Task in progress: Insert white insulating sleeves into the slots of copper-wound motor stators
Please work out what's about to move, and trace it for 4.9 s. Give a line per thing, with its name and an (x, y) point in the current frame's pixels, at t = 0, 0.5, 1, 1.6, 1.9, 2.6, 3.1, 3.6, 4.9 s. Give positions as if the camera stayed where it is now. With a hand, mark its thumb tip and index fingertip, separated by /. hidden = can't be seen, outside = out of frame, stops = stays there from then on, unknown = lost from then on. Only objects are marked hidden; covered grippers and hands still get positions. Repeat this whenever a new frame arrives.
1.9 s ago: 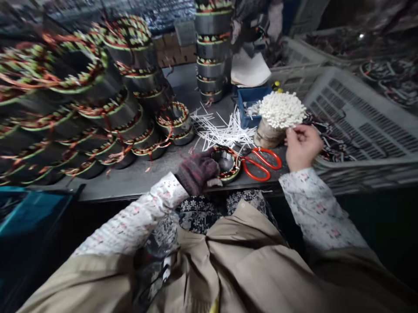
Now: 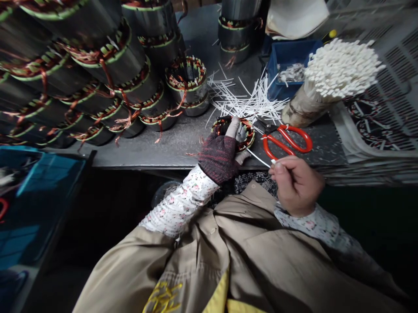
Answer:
white insulating sleeve: (260, 159) (251, 149) (244, 149) (268, 134) (244, 78) stops
white insulating sleeve: hidden hidden hidden hidden hidden hidden (353, 101) hidden (259, 163)
left hand: (249, 152)/(238, 119) (246, 144)/(249, 138) (244, 148)/(249, 142) (249, 150)/(242, 149) (236, 152)/(240, 141) (233, 159)/(233, 151) (242, 152)/(240, 147) (242, 153)/(238, 142) (243, 153)/(241, 124)
right hand: (273, 164)/(270, 170) (256, 149)/(252, 157) (250, 150)/(255, 163) (277, 127)/(276, 145) (258, 142)/(259, 146) (333, 109)/(340, 115) (343, 96)/(352, 101) unknown

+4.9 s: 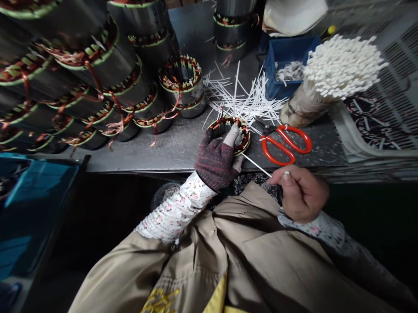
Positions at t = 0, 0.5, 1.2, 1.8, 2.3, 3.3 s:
red-handled scissors: (283, 142) (283, 142) (283, 142) (283, 142) (283, 142) (273, 153)
white insulating sleeve: (258, 167) (257, 163) (245, 153) (253, 152) (240, 134) hidden
left hand: (241, 156)/(239, 126) (241, 156)/(239, 128) (240, 149)/(243, 145) (242, 154)/(240, 145) (245, 160)/(237, 156) (234, 166)/(226, 154)
right hand: (281, 178)/(273, 185) (276, 168)/(269, 178) (250, 152)/(246, 160) (263, 159)/(255, 172) (254, 119)/(250, 135) (264, 146)/(265, 134)

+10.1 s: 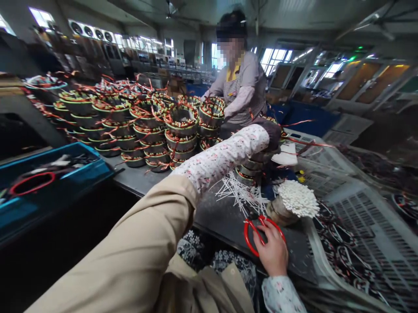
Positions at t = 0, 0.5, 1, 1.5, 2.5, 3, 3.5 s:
copper-wound motor stator: hidden (244, 144) (231, 177) (219, 207) (222, 208) stops
white insulating sleeve: hidden hidden hidden hidden (315, 243) (238, 240) (234, 223)
right hand: (255, 231)/(255, 228) (229, 225)/(227, 216) (245, 199)/(241, 196) (294, 223)/(295, 226) (332, 252)/(335, 255) (245, 271)/(240, 275) (236, 222)/(231, 224)

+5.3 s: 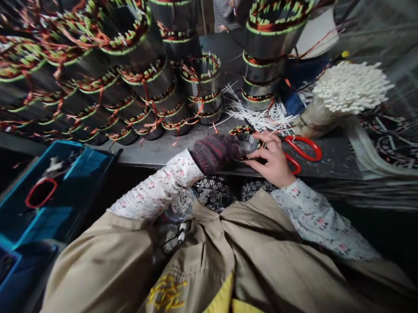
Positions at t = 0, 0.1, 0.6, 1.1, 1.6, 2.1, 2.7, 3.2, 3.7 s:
white insulating sleeve: hidden hidden hidden (336, 136) (276, 179) (263, 159) (256, 156) (259, 157) (264, 147)
left hand: (233, 156)/(237, 155) (234, 155)/(237, 155) (247, 162)/(242, 158) (253, 161)/(247, 150) (251, 160)/(247, 133) (252, 154)/(256, 148) (251, 154)/(254, 147) (251, 154)/(253, 149) (260, 160)/(254, 157)
right hand: (244, 159)/(245, 159) (250, 158)/(251, 158) (359, 108)/(356, 111) (327, 132)/(334, 132) (261, 171)/(270, 168) (261, 159)/(256, 156) (256, 155)/(258, 164) (261, 154)/(262, 167) (272, 122)/(272, 138)

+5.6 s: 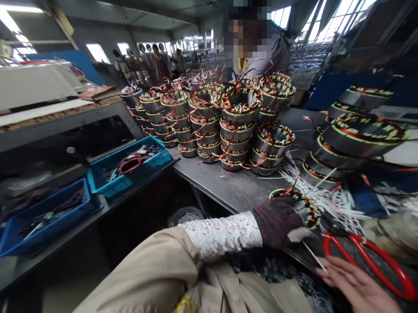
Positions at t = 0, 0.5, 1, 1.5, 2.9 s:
white insulating sleeve: (315, 257) (332, 265) (329, 264) (318, 252) (324, 274)
left hand: (309, 240)/(306, 229) (309, 242)/(300, 226) (306, 236)/(313, 211) stops
right hand: (322, 263)/(323, 260) (331, 264)/(331, 286) (313, 236)/(318, 253) (316, 248)/(323, 265) (301, 227)/(307, 240)

